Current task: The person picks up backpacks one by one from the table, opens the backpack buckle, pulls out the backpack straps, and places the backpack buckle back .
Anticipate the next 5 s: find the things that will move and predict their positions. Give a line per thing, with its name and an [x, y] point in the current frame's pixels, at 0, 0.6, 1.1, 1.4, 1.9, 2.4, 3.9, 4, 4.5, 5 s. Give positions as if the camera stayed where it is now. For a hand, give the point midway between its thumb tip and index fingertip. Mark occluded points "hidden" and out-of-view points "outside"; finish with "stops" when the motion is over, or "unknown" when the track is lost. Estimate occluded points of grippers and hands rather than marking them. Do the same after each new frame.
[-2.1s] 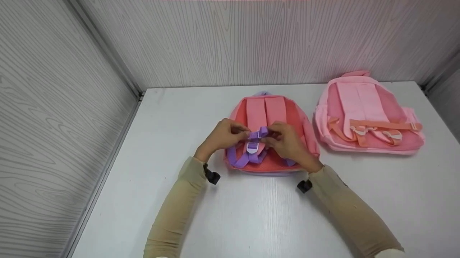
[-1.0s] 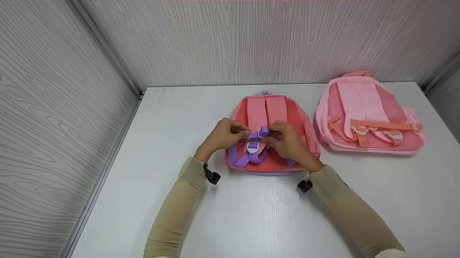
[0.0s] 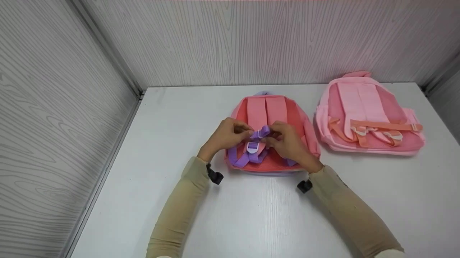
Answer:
left hand: [250, 130] [252, 131] [254, 131] [255, 130] [254, 131] [250, 131] [254, 130] [254, 130] [256, 131] [259, 132]

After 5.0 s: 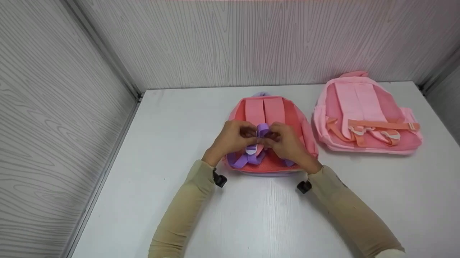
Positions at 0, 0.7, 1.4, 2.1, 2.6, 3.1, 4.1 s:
purple backpack strap: [263, 129] [260, 129] [260, 129] [263, 128] [266, 127] [278, 126] [281, 127]
right hand: [258, 135] [256, 127] [251, 128] [257, 124] [265, 123] [275, 121] [297, 118]

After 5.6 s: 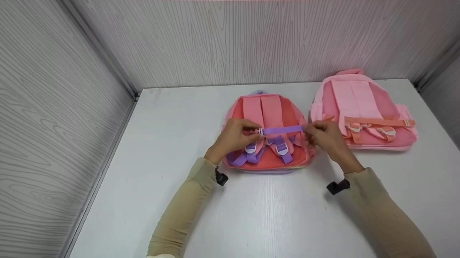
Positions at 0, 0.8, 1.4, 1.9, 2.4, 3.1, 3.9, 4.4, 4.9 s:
purple backpack strap: [282, 130] [284, 130] [286, 130] [287, 130] [289, 130] [294, 130] [296, 133] stops
small white slider buckle: [262, 132] [269, 131] [277, 130] [280, 130] [284, 129] [293, 129] [303, 131] [305, 133] [305, 135]
left hand: [260, 130] [267, 130] [276, 129] [280, 129] [284, 127] [293, 129] [302, 128] [304, 129] [304, 132]

